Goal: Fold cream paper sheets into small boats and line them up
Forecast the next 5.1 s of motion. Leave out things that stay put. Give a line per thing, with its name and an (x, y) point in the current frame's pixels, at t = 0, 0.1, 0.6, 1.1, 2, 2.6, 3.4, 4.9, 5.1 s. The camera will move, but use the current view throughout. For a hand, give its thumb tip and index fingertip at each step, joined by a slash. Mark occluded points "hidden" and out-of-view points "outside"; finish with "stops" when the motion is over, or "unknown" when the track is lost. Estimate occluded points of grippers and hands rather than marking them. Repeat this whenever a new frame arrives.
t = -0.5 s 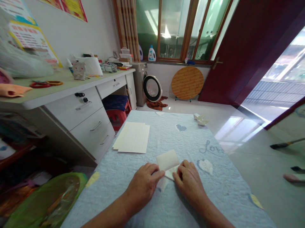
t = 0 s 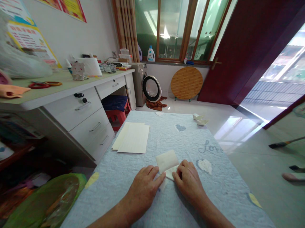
left hand: (158, 181)/(166, 174) (157, 181)/(166, 174) (157, 180)/(165, 176) (157, 182)/(164, 176) (159, 186)/(166, 176) (160, 185)/(168, 176) (157, 184)/(165, 179) (161, 179)/(163, 161) (164, 183)/(166, 168)
right hand: (176, 172)/(177, 179) (176, 172)/(177, 179) (176, 171)/(177, 180) (176, 171)/(177, 179) (177, 171)/(177, 179) (175, 173)/(170, 174) (176, 197)/(168, 183) (179, 164)/(173, 157) (179, 171)/(173, 162)

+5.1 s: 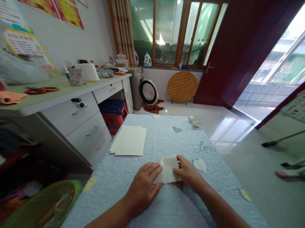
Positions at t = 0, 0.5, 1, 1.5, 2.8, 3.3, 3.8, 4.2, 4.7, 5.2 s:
left hand: (160, 183)/(163, 168) (163, 186)/(165, 171) (168, 175)/(167, 170) (164, 175)/(168, 165) (163, 175)/(167, 164) (163, 178)/(168, 168) (163, 178)/(169, 171) (164, 181)/(169, 173) (165, 183)/(169, 178) (163, 183)/(169, 176)
right hand: (175, 171)/(169, 162) (174, 162)/(174, 153) (174, 160)/(174, 155) (172, 165)/(168, 166) (170, 171)/(166, 174) (170, 171)/(168, 175) (169, 171)/(168, 175) (169, 171)/(166, 174) (166, 174)/(160, 166) (171, 180)/(166, 175)

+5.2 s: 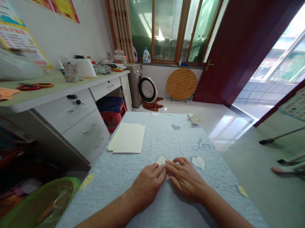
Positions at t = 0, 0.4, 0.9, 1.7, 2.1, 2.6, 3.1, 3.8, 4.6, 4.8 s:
left hand: (161, 180)/(167, 173) (160, 180)/(167, 174) (161, 181)/(167, 169) (160, 183)/(166, 166) (163, 181)/(167, 170) (163, 175)/(164, 175) (162, 175)/(161, 178) (158, 170)/(157, 175) (156, 167)/(156, 172) (156, 166)/(156, 171)
right hand: (169, 177)/(164, 172) (180, 190)/(175, 181) (180, 181)/(172, 171) (175, 179)/(169, 173) (173, 179)/(167, 174) (173, 177)/(166, 176) (173, 173)/(171, 177) (171, 168)/(171, 172) (173, 165)/(173, 170) (173, 165)/(173, 170)

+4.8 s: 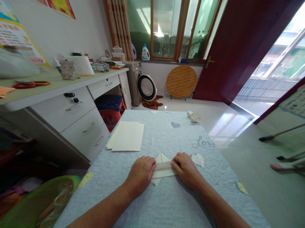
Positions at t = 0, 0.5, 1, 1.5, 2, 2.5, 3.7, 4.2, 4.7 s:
left hand: (155, 164)/(155, 169) (155, 164)/(155, 168) (154, 164)/(154, 167) (153, 165)/(154, 166) (155, 166)/(160, 165) (160, 177)/(164, 170) (154, 178)/(156, 178) (147, 179)/(150, 179) (148, 179)/(150, 181)
right hand: (172, 162)/(173, 168) (173, 162)/(173, 166) (173, 161)/(174, 166) (173, 161)/(175, 166) (173, 161)/(175, 166) (176, 161)/(176, 163) (170, 165)/(166, 160) (177, 164)/(170, 155) (174, 162)/(173, 158)

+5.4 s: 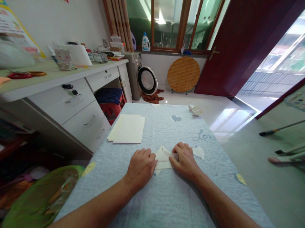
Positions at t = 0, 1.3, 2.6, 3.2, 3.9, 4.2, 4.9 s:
left hand: (154, 160)/(152, 162) (163, 154)/(159, 154) (156, 165)/(159, 168) (160, 171)/(158, 170) (160, 167)/(158, 171) (160, 168)/(157, 171) (160, 166)/(156, 169)
right hand: (172, 156)/(173, 155) (168, 158)/(170, 156) (174, 164)/(169, 164) (175, 168)/(171, 166) (172, 164)/(171, 167) (174, 163)/(174, 167) (174, 161)/(173, 165)

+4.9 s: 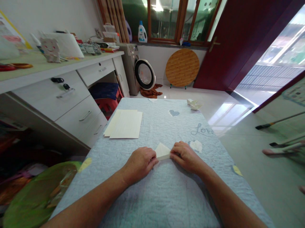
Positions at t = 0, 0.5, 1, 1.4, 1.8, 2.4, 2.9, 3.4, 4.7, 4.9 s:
left hand: (157, 160)/(154, 163) (156, 158)/(152, 161) (153, 154)/(149, 159) (154, 155)/(149, 158) (153, 156)/(152, 156) (160, 165)/(164, 161) (158, 163)/(159, 166) (157, 156)/(156, 158) (148, 155)/(156, 148) (151, 153)/(157, 147)
right hand: (171, 155)/(171, 158) (171, 154)/(170, 157) (172, 152)/(171, 155) (172, 152)/(172, 155) (174, 152)/(172, 149) (179, 152)/(175, 148) (169, 154)/(164, 155) (161, 156)/(160, 143) (184, 149)/(177, 134) (173, 155)/(169, 151)

